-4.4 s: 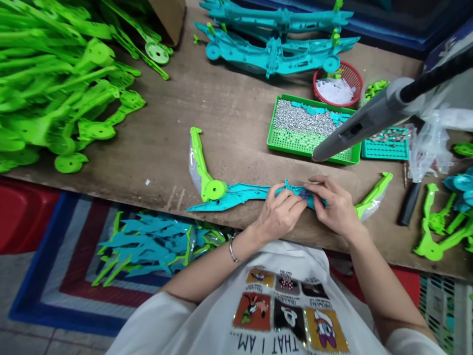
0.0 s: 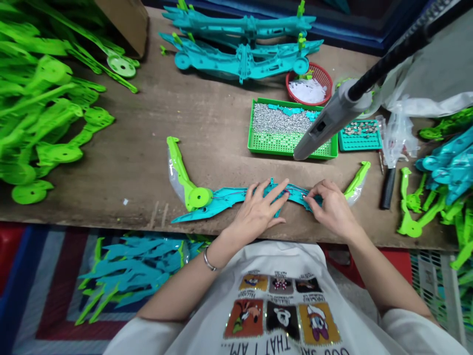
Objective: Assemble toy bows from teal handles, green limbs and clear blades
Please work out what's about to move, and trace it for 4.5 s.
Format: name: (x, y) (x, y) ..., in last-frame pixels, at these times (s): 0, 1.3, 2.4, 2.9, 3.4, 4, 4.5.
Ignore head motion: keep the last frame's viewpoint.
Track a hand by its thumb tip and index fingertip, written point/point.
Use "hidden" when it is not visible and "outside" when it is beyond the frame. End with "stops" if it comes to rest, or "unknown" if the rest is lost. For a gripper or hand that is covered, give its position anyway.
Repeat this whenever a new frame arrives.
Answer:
right hand: (309, 196)/(309, 201) (303, 189)/(299, 186) (318, 203)/(310, 199) (313, 205)/(312, 199) (320, 201)/(310, 190) (315, 201)/(316, 192) (335, 115)/(333, 108)

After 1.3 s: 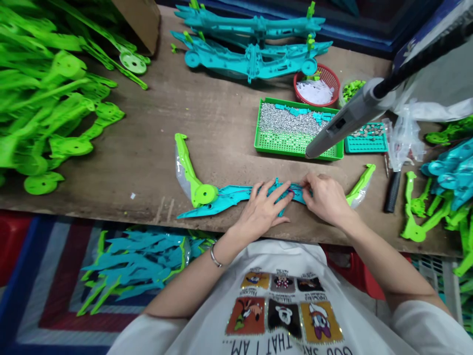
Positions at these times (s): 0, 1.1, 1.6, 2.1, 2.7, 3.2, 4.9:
right hand: (307, 189)/(303, 186) (322, 204)/(315, 200) (317, 206)/(316, 199) (324, 202)/(315, 190) (319, 201)/(320, 192) (342, 117)/(340, 110) (369, 216)/(366, 211)

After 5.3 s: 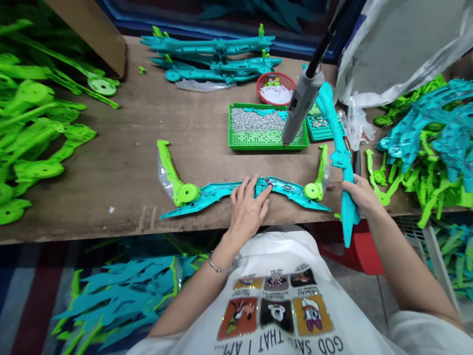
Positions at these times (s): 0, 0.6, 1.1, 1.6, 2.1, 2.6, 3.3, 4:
teal bow body with green limbs: (256, 187) (259, 189) (259, 189) (256, 190) (259, 190) (261, 192) (258, 196) (258, 197)
teal handle cover shell: (341, 158) (317, 170) (295, 182) (260, 170) (268, 172) (264, 186) (258, 193) (258, 194)
left hand: (265, 201)/(272, 187) (267, 204)/(273, 188) (268, 203)/(272, 188) (266, 203)/(271, 188) (266, 203)/(272, 186) (270, 208)/(267, 196) (171, 186)/(167, 179) (262, 189)/(261, 178)

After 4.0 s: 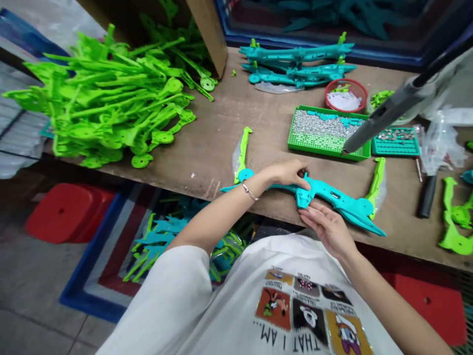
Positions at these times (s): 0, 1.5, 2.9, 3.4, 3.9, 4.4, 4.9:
teal bow body with green limbs: (305, 195) (289, 187) (304, 187) (310, 187) (313, 184) (314, 180) (314, 180)
teal handle cover shell: (305, 192) (290, 184) (304, 184) (310, 184) (314, 182) (315, 178) (315, 178)
left hand: (310, 189)/(310, 179) (366, 183)/(338, 190) (272, 165)/(275, 172) (280, 168)/(283, 174) (251, 174)/(263, 176) (228, 170)/(244, 174) (239, 169)/(246, 172)
right hand: (310, 210)/(308, 204) (369, 210)/(363, 212) (372, 230)/(368, 226) (309, 169)/(307, 167) (256, 156)/(269, 171) (257, 156)/(267, 166) (336, 134)/(380, 114)

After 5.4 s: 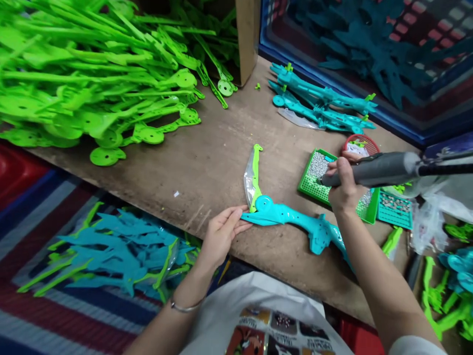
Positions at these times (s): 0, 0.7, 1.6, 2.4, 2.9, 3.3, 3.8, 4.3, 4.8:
teal bow body with green limbs: (319, 235) (319, 236) (313, 235) (304, 228) (304, 228) (297, 225) (294, 223) (294, 223) (298, 225)
teal handle cover shell: (319, 233) (320, 234) (314, 232) (304, 226) (304, 226) (298, 223) (295, 220) (294, 220) (298, 222)
grey electric screwdriver: (377, 171) (365, 166) (288, 210) (462, 225) (430, 211) (460, 221) outside (466, 341) outside
right hand: (342, 160)/(345, 152) (332, 157)/(335, 155) (233, 220)/(240, 210) (416, 206)/(420, 202) (401, 199)/(403, 198) (420, 206)/(424, 204) (431, 318)/(434, 304) (397, 301)/(402, 296) (458, 304)/(451, 280)

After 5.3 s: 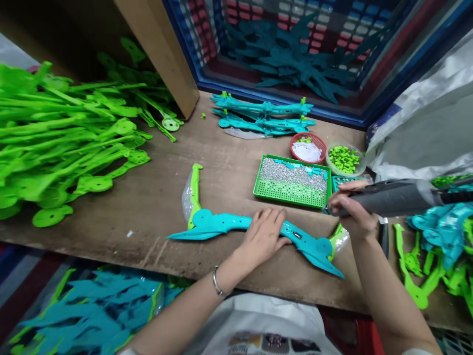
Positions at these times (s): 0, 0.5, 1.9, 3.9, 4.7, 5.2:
teal bow body with green limbs: (263, 228) (263, 231) (266, 231) (271, 234) (273, 224) (274, 225)
teal handle cover shell: (263, 225) (263, 228) (266, 228) (271, 231) (273, 221) (274, 222)
grey electric screwdriver: (388, 200) (360, 182) (390, 220) (347, 231) (350, 181) (343, 177)
left hand: (290, 239)/(288, 213) (292, 239)/(291, 208) (298, 226)/(300, 231) (298, 255)/(303, 242) (303, 243)/(296, 217) (307, 247)/(294, 215)
right hand: (342, 198)/(344, 188) (328, 178)/(331, 174) (343, 214)/(347, 203) (300, 229)/(303, 223) (318, 176)/(322, 173) (313, 175)/(316, 171)

